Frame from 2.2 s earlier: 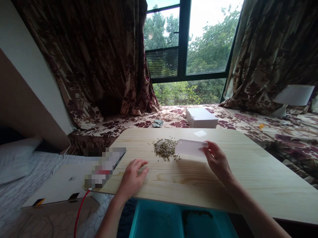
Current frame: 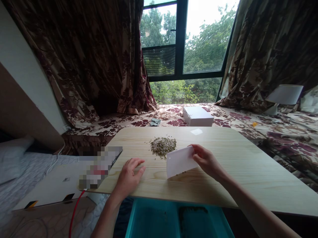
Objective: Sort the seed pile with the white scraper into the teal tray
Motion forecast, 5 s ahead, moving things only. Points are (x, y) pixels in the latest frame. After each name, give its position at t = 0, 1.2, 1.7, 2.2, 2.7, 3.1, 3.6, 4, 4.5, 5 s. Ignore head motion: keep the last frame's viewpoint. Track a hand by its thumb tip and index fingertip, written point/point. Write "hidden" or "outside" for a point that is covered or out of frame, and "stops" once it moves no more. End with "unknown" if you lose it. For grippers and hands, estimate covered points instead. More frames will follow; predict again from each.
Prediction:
white plastic scraper: (181, 161) (186, 148) (186, 149) (183, 150) (179, 153) (184, 166) (193, 164) (188, 147) (192, 149) (192, 150)
right hand: (194, 156)/(187, 148) (196, 142)/(196, 140) (194, 143)/(194, 141) (192, 143)/(192, 142) (188, 145)/(186, 142) (193, 152)/(190, 151) (204, 152)/(199, 149) (198, 143)/(197, 142) (201, 144)/(201, 144) (202, 147)/(201, 146)

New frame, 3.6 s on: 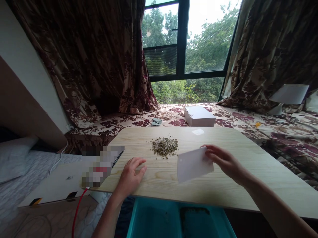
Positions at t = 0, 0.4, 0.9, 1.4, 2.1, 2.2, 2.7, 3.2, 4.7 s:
white plastic scraper: (195, 165) (189, 147) (194, 149) (194, 150) (192, 150) (192, 151) (190, 150) (190, 151) (180, 156)
right hand: (206, 152)/(201, 149) (199, 143)/(198, 143) (203, 144)/(203, 145) (204, 147)/(203, 146) (202, 147)/(202, 146) (202, 147)/(201, 146) (199, 145)/(199, 146) (198, 146)/(199, 146) (187, 148)/(187, 150)

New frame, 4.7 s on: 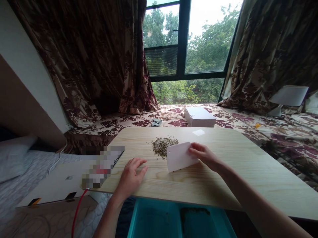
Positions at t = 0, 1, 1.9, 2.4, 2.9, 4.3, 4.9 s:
white plastic scraper: (181, 157) (192, 151) (184, 154) (187, 155) (177, 167) (184, 153) (186, 153)
right hand: (188, 149)/(188, 150) (200, 147)/(200, 146) (193, 150)/(192, 149) (194, 151)/(194, 151) (185, 161)/(184, 162) (193, 149)/(192, 147) (195, 149)/(194, 147)

